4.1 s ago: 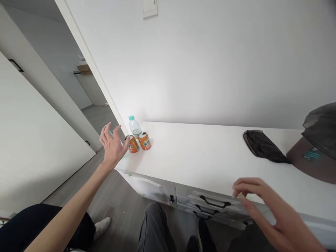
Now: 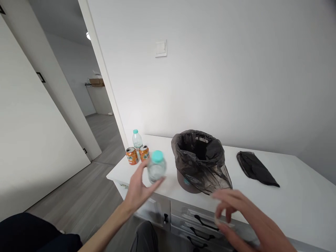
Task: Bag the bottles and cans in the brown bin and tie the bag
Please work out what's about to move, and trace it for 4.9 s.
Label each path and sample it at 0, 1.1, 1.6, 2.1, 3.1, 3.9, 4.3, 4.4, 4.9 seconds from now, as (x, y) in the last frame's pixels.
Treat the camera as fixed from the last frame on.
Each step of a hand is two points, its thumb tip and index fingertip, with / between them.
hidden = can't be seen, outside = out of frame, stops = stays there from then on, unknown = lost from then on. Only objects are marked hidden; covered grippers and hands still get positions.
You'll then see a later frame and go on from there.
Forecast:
clear plastic bottle with teal cap: (156, 167) (201, 145) (187, 151) stops
clear plastic bottle with teal cap: (137, 141) (137, 141) (137, 141) (138, 141) (201, 146) (203, 155) stops
orange soda can: (132, 156) (132, 156) (132, 156) (132, 156) (132, 156) (132, 157) (128, 143) (142, 134) (188, 158)
left hand: (160, 176)/(151, 160) (200, 174)/(192, 161) (179, 191)/(171, 164) (140, 134)/(138, 129) (208, 146)/(208, 136) (135, 157)/(131, 149) (131, 146)/(122, 137) (141, 140)/(133, 126) (181, 147)/(179, 131)
right hand: (220, 223)/(211, 194) (203, 136)/(206, 134) (207, 148)/(207, 140) (229, 190)/(229, 183) (227, 187)/(227, 186) (226, 191)/(228, 193) (227, 190)/(228, 192) stops

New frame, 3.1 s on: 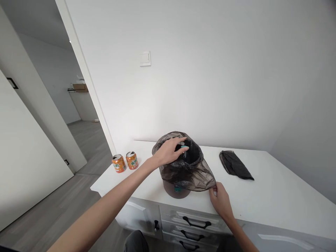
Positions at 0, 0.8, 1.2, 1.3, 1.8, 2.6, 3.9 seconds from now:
clear plastic bottle with teal cap: (184, 150) (187, 157) (187, 157) (187, 157) (187, 157) (187, 157) hidden
orange soda can: (119, 164) (118, 165) (112, 151) (125, 142) (171, 162) hidden hidden
orange soda can: (132, 161) (132, 161) (132, 161) (132, 161) (132, 161) (130, 154) (169, 163)
translucent black bin liner bag: (183, 163) (184, 164) (184, 164) (183, 163) (183, 163) (183, 164) (172, 160)
left hand: (188, 149)/(189, 140) (121, 165)/(118, 157) (116, 154)/(106, 145) (124, 147)/(116, 134) (164, 152)/(162, 137) (135, 154)/(128, 147) (166, 170)/(161, 167)
right hand: (211, 187)/(211, 185) (210, 190)/(212, 192) (211, 190)/(212, 191) (211, 190)/(212, 191) (211, 189)/(211, 189) (210, 191)/(212, 194) (205, 180)/(203, 181)

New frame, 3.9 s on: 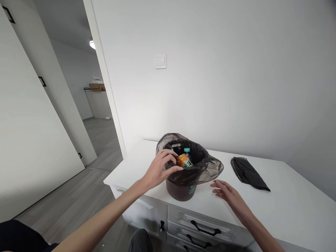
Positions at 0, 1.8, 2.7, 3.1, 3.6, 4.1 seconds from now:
translucent black bin liner bag: (188, 160) (184, 162) (183, 154) (180, 152) (178, 153) (176, 156)
left hand: (181, 168)/(176, 165) (135, 151)/(142, 153) (156, 127)/(157, 131) (182, 135)/(176, 134) (176, 130)/(168, 144) (183, 150)/(178, 140)
right hand: (218, 183)/(215, 184) (252, 182)/(237, 181) (210, 129)/(213, 135) (180, 136)/(182, 140) (180, 133)/(182, 137) unknown

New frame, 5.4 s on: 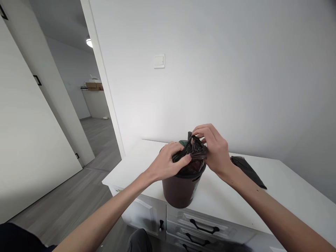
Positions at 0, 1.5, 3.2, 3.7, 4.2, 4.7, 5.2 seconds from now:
brown plastic bin: (182, 181) (182, 181) (184, 161) (183, 158) stops
translucent black bin liner bag: (191, 155) (180, 160) hidden (285, 198) stops
left hand: (189, 155)/(181, 160) (168, 141)/(167, 145) (190, 165)/(184, 155) (183, 164)/(180, 149) (160, 171)/(156, 166) (159, 175)/(156, 170) (159, 176)/(156, 171)
right hand: (200, 141)/(193, 139) (208, 171)/(217, 180) unknown

